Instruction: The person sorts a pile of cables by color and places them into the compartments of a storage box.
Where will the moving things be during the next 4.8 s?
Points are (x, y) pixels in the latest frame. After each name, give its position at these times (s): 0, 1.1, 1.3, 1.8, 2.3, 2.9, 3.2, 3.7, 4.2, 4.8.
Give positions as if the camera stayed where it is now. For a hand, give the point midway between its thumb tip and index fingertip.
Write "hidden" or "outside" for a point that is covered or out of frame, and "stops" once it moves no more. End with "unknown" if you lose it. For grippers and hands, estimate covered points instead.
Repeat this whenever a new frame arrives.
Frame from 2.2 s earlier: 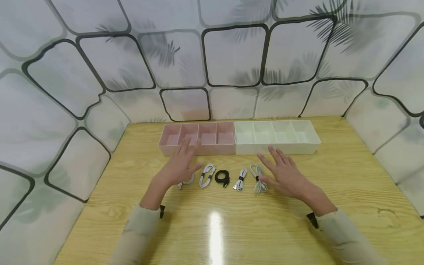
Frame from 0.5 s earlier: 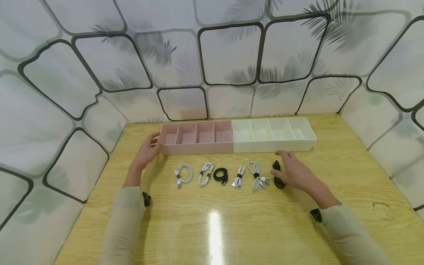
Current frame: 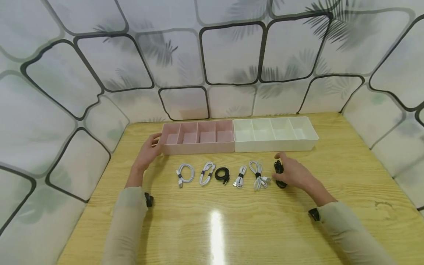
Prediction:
black bundled cable: (279, 174) (271, 164) (264, 161) (242, 155) (218, 152) (198, 142) (191, 140) (184, 137) (179, 136) (173, 140)
right hand: (273, 166) (269, 159) (262, 156) (240, 150) (217, 147) (198, 137) (192, 134) (186, 131) (179, 132) (175, 131)

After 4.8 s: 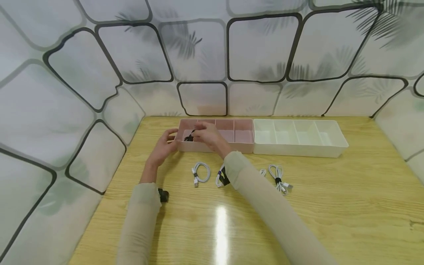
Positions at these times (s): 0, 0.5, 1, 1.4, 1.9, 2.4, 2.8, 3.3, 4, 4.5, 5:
right hand: (193, 128) (193, 129) (196, 128) (200, 128) (206, 127) (215, 128) (227, 128) (238, 136) (247, 155) (245, 164) (242, 168)

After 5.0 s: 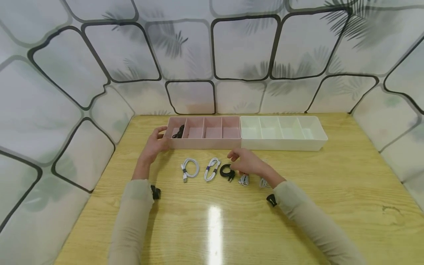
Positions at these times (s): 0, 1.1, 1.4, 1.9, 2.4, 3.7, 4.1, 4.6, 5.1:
black round coiled cable: (227, 172) (227, 171) (227, 172) (226, 170) (226, 168) (222, 154) (219, 146) (212, 135) (209, 128)
right hand: (229, 162) (228, 167) (228, 167) (226, 165) (226, 162) (224, 149) (222, 140) (216, 132) (212, 126)

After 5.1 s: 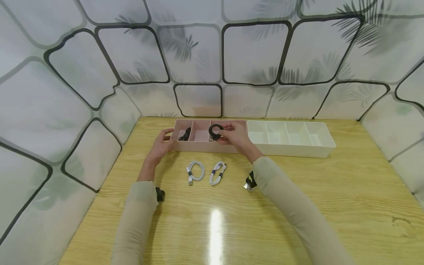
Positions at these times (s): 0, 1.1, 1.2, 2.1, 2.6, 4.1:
black round coiled cable: (215, 132) (206, 131) (206, 131) (199, 139) stops
right hand: (219, 129) (209, 127) (209, 127) (208, 129) (208, 129) (215, 130)

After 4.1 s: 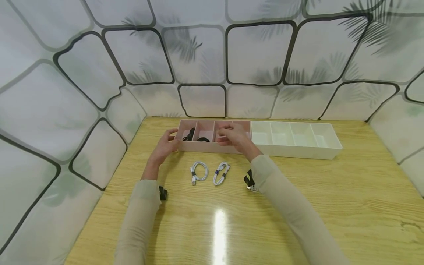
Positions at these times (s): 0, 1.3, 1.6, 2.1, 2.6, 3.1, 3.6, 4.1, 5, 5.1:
white bundled cable with black tie: (274, 178) (274, 178) (274, 178) (274, 178) (274, 178) (274, 178) (274, 178) (279, 185) stops
right hand: (219, 130) (234, 140) (241, 144) (252, 151) (262, 156) (270, 164) (271, 170) stops

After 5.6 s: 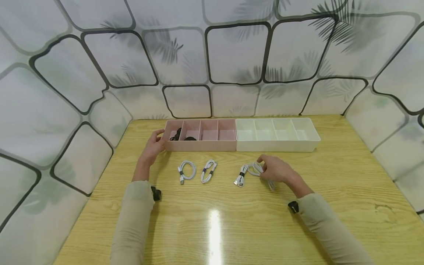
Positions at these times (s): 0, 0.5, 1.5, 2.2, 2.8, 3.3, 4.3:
white bundled cable with black tie: (261, 173) (261, 175) (261, 157) (257, 145) (253, 131) (249, 130) (249, 130)
right hand: (259, 169) (257, 170) (257, 150) (255, 138) (252, 124) stops

